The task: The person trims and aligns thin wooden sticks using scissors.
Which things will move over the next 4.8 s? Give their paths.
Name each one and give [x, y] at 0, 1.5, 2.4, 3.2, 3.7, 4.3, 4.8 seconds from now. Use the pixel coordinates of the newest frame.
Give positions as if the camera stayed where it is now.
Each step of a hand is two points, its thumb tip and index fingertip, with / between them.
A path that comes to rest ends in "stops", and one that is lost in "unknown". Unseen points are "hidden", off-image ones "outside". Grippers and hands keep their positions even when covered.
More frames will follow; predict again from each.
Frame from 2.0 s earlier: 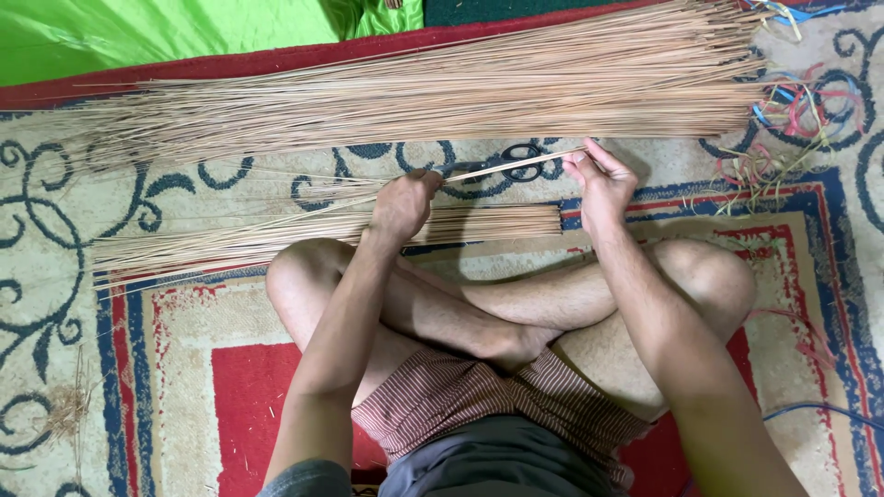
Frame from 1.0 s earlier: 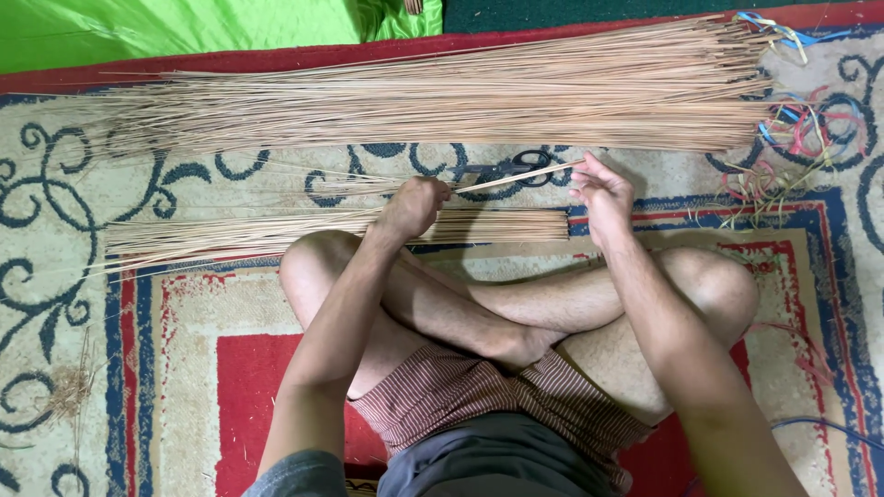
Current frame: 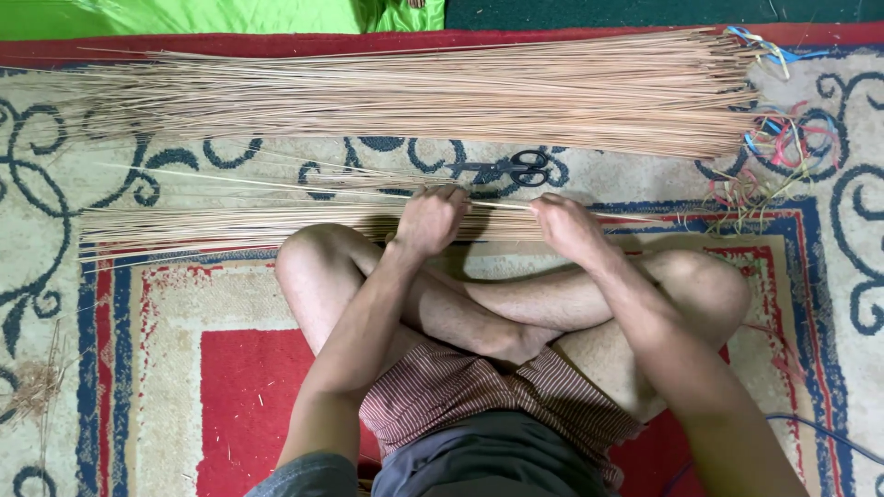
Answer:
pair of long thin wooden sticks: [414, 196] [509, 208] [622, 215] [668, 230] [657, 236] [636, 251] [625, 257]
left hand: [463, 211]/[462, 204] [469, 209]/[467, 212] [466, 209]/[463, 208] [455, 204]/[458, 203] [469, 217]/[470, 220] [479, 206]/[478, 190] [466, 181]/[464, 161]
right hand: [539, 217]/[537, 222] [525, 216]/[524, 219] [562, 215]/[560, 218] [555, 219]/[554, 220] [512, 225]/[511, 228] [501, 216]/[497, 222] [497, 199]/[498, 213]

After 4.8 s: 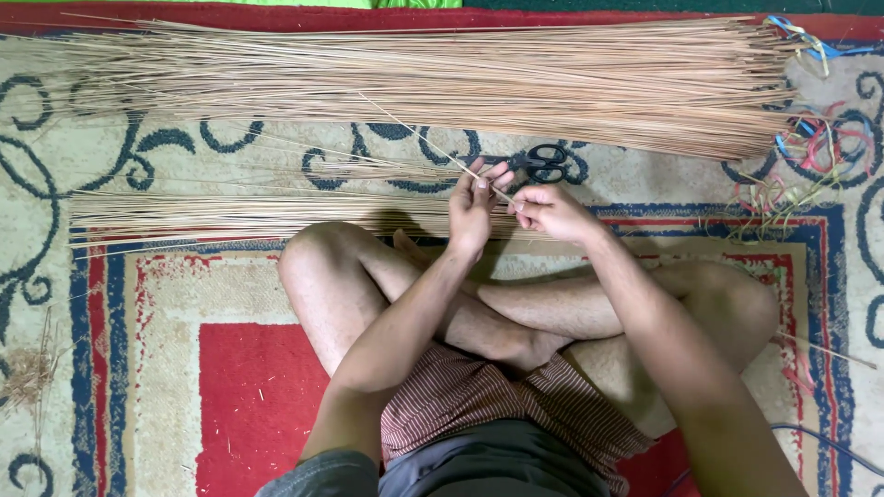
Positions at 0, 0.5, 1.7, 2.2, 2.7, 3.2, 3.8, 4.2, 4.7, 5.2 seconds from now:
black-handled scissors: [519, 162] [519, 162] [527, 151] [513, 148] [503, 152] [512, 139] [513, 161] [504, 165] [512, 169] [512, 169]
pair of long thin wooden sticks: [649, 273] [585, 254] [571, 262] [568, 261] [571, 263] [576, 264] [591, 266] [587, 268] [630, 271] [688, 254]
left hand: [483, 181]/[481, 159] [461, 175]/[468, 158] [484, 176]/[498, 176] [490, 175]/[503, 165] [489, 180]/[503, 165] [484, 182]/[497, 167] [467, 176]/[479, 162] [462, 180]/[472, 166] [437, 160]/[447, 146] [448, 173]/[407, 138]
right hand: [516, 204]/[517, 220] [496, 201]/[489, 209] [534, 181]/[552, 165] [523, 175]/[550, 154] [515, 174]/[544, 153] [528, 165]/[556, 146] [542, 182]/[546, 171] [538, 177]/[539, 178] [543, 221]/[535, 234] [535, 226]/[537, 227]

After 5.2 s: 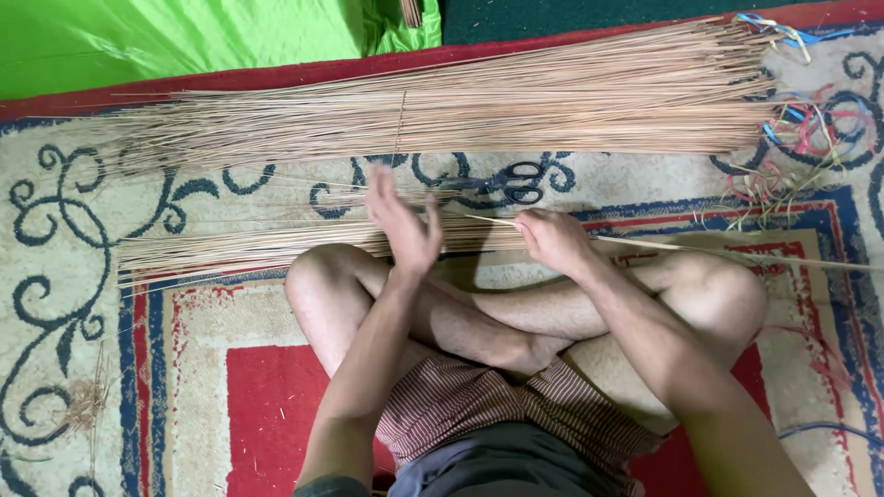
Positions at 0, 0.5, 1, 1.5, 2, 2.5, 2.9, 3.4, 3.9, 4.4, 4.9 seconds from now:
pair of long thin wooden sticks: [670, 247] [663, 229] [644, 225] [589, 212] [556, 224] [506, 222] [476, 208] [456, 223] [403, 214] [366, 227] [356, 233]
left hand: [429, 190]/[387, 162] [469, 214]/[473, 216] [496, 232]/[494, 220] [455, 208]/[455, 206] [478, 228]/[484, 226] [487, 233]/[483, 227] [461, 213]/[465, 214] [487, 228]/[483, 226] [481, 219]/[473, 213] [468, 218]/[466, 222] [466, 229]/[464, 230]
right hand: [521, 233]/[524, 234] [522, 226]/[522, 223] [520, 229]/[519, 228] [540, 215]/[539, 215] [512, 229]/[511, 224] [519, 230]/[521, 231] [536, 214]/[532, 205] [518, 231]/[520, 232] [528, 222]/[528, 223] [582, 208]/[575, 203] [585, 218]/[581, 210]

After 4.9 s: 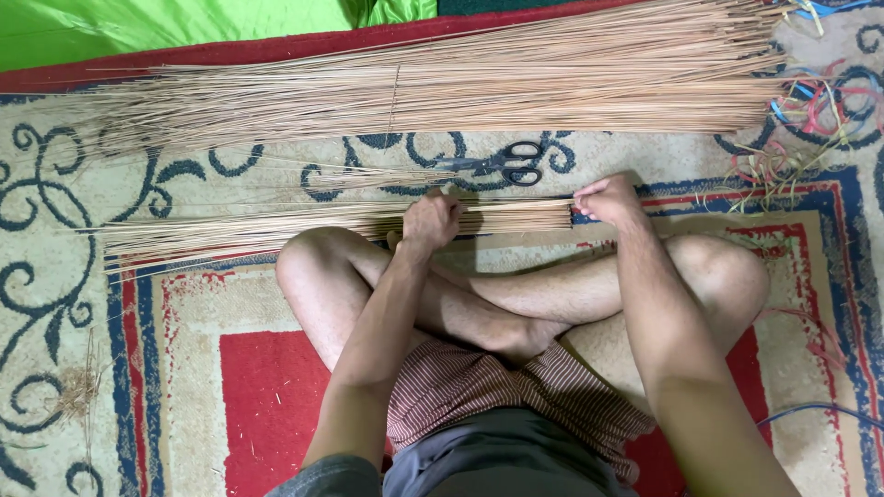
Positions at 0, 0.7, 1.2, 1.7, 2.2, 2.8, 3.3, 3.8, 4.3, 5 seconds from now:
left hand: [459, 212]/[457, 214] [456, 213]/[446, 215] [458, 212]/[439, 203] [457, 211]/[443, 200] [454, 214]/[444, 202] [454, 212]/[445, 202] [442, 211]/[435, 199] [441, 211]/[435, 201] [440, 217]/[425, 197] [443, 214]/[427, 202]

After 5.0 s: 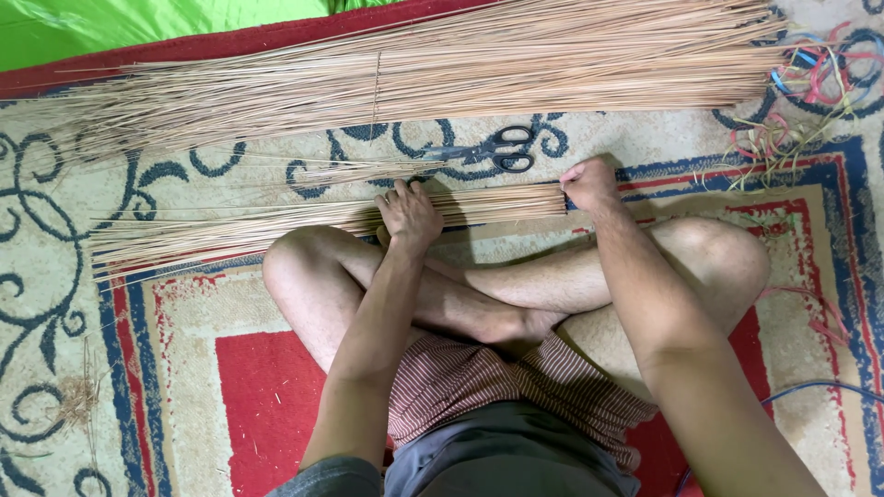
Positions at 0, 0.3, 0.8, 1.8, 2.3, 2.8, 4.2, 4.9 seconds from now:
left hand: [432, 207]/[415, 195] [435, 208]/[416, 197] [435, 210]/[417, 194] [347, 151]/[343, 144] [316, 169]/[317, 149] [301, 171]/[302, 157] [373, 127]/[365, 100] [435, 189]/[441, 187]
right hand: [564, 185]/[557, 178] [577, 187]/[571, 182] [574, 195]/[580, 202] [411, 142]/[404, 96] [386, 175]/[382, 153] [371, 183]/[364, 162] [402, 116]/[403, 112] [518, 186]/[515, 184]

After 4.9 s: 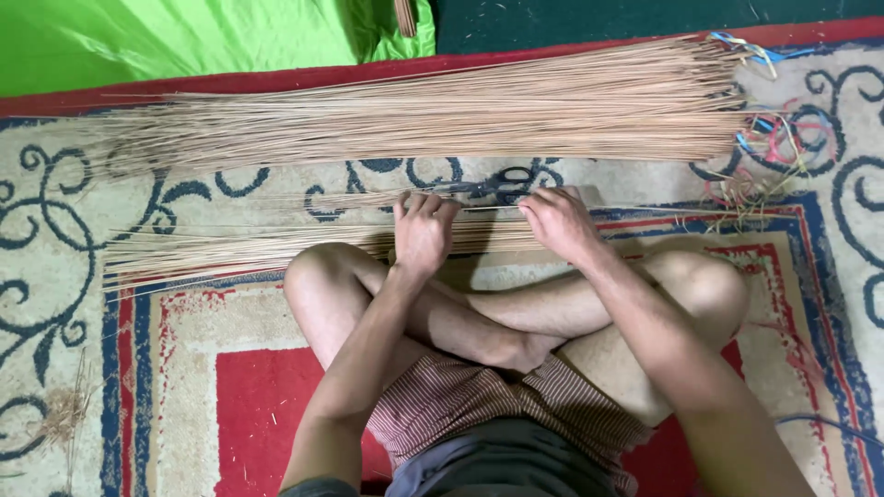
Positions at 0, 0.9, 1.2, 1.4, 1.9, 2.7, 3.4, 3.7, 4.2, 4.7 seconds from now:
long thin wooden stick: [495, 207] [501, 209] [498, 223] [479, 206] [449, 226] [373, 222] [349, 223] [347, 229] stops
left hand: [451, 210]/[456, 209] [444, 214]/[439, 213] [477, 230]/[474, 229] [440, 208]/[439, 206] [481, 232]/[478, 236] [464, 223]/[463, 224] [468, 220]/[468, 221] [470, 221]/[465, 223] [470, 227]/[466, 227] [458, 233]/[462, 232]
right hand: [525, 210]/[523, 209] [551, 214]/[551, 211] [524, 233]/[523, 232] [550, 212]/[548, 208] [519, 237]/[515, 234] [537, 226]/[531, 224] [561, 218]/[555, 214] [561, 216]/[554, 215] [560, 226]/[555, 221] [559, 229]/[552, 231]

